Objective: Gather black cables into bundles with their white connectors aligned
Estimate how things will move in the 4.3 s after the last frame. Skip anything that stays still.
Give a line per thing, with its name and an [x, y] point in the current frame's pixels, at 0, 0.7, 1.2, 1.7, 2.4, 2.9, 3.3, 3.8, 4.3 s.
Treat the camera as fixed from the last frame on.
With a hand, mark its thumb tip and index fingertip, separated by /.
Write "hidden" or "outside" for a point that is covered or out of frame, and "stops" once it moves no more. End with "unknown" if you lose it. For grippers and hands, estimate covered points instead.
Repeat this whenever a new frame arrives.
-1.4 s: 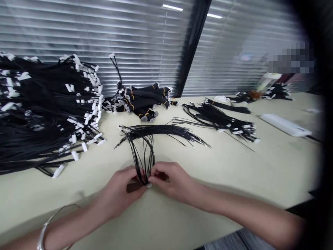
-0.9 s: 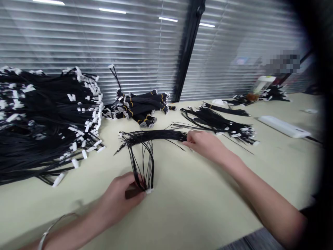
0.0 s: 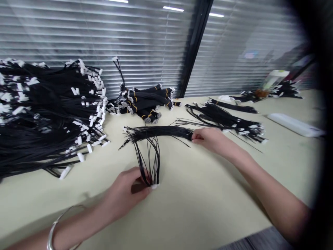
left hand: [151, 187]/[152, 184] [150, 187]/[151, 185] [151, 186]/[151, 185] [149, 187]/[151, 185] [149, 189]/[153, 184] [149, 188]/[154, 184] [149, 189]/[155, 183] [150, 185]/[152, 183] [151, 179]/[151, 169]
right hand: [196, 141]/[195, 143] [186, 141]/[183, 140] [180, 143]/[177, 142] [183, 150]/[180, 147] [156, 178]/[160, 178] [157, 179]/[159, 178] [157, 180]/[157, 177] [167, 151]/[167, 150] [180, 140]/[179, 142]

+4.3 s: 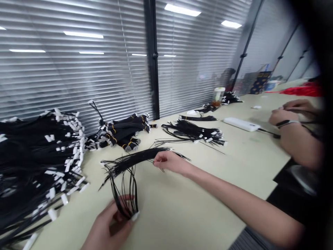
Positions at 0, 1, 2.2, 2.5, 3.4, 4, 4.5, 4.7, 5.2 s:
pair of thin black wires: hidden [158, 176] [163, 187] [164, 188] [171, 203] [164, 219] [160, 227] [150, 235] outside
left hand: [133, 216]/[134, 203] [132, 220]/[133, 217] [129, 227]/[132, 219] [129, 225]/[132, 218] [131, 225]/[133, 219] [131, 226]/[133, 220] [131, 224]/[132, 219] [129, 226]/[131, 219] [130, 225]/[133, 216]
right hand: [155, 164]/[156, 165] [133, 200]/[134, 201] [133, 209]/[132, 208] [134, 208]/[133, 208] [135, 206]/[134, 209] [134, 207]/[132, 212] [139, 206]/[131, 214] [136, 210]/[129, 215] [131, 219]/[127, 225]

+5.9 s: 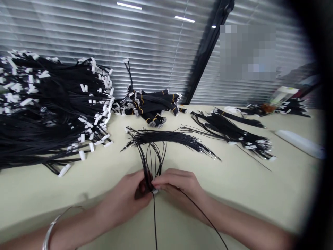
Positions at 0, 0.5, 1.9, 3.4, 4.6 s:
pair of thin black wires: [178, 217] [165, 219] [152, 222] hidden hidden
right hand: [163, 186]/[153, 187] [162, 186]/[157, 187] [155, 189]/[151, 187] [189, 139]/[190, 140] [160, 179]/[160, 181]

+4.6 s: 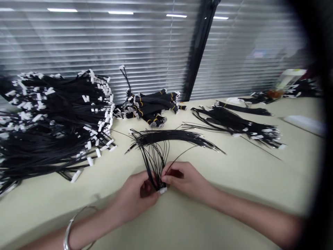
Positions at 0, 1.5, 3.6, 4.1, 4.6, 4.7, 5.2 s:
black cable bundle with white connector: [156, 165] [153, 166] [140, 159] [140, 161] [152, 164] [152, 163] [154, 165]
thin black wire: [185, 151] [197, 212] hidden [81, 174] [106, 157] [107, 157] [108, 162]
left hand: [159, 192]/[159, 188] [158, 192]/[158, 191] [149, 179]/[151, 170] [151, 183]/[153, 174] [162, 184]/[162, 177] [161, 184]/[161, 176] [162, 187]/[161, 183]
right hand: [163, 177]/[163, 180] [163, 183]/[161, 191] unknown

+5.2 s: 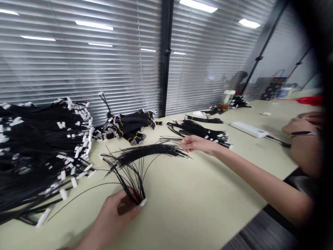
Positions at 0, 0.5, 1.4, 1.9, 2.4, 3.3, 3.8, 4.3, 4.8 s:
thin black wire: hidden hidden hidden hidden hidden hidden [148, 164] [145, 165] [166, 174]
right hand: [182, 149]/[183, 151] [145, 181]/[146, 184] [142, 198]/[143, 201] [142, 198]/[144, 198] [142, 194]/[143, 200] [143, 195]/[141, 197] [145, 184]/[144, 182] [144, 187]/[142, 186] [149, 195]/[150, 194]

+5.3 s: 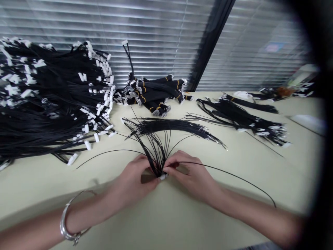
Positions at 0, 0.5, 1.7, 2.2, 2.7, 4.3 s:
thin black wire: [226, 173] [225, 174] [220, 177] [219, 175] [218, 173] [210, 158]
left hand: [157, 178]/[165, 171] [157, 178]/[164, 172] [157, 178]/[163, 172] [160, 177]/[164, 168] [159, 173]/[160, 165] [162, 175]/[161, 168]
right hand: [166, 167]/[164, 168] [166, 168]/[165, 169] [163, 171]/[162, 172] [164, 123]/[163, 115] [218, 134]/[216, 135] [308, 87]/[279, 90]

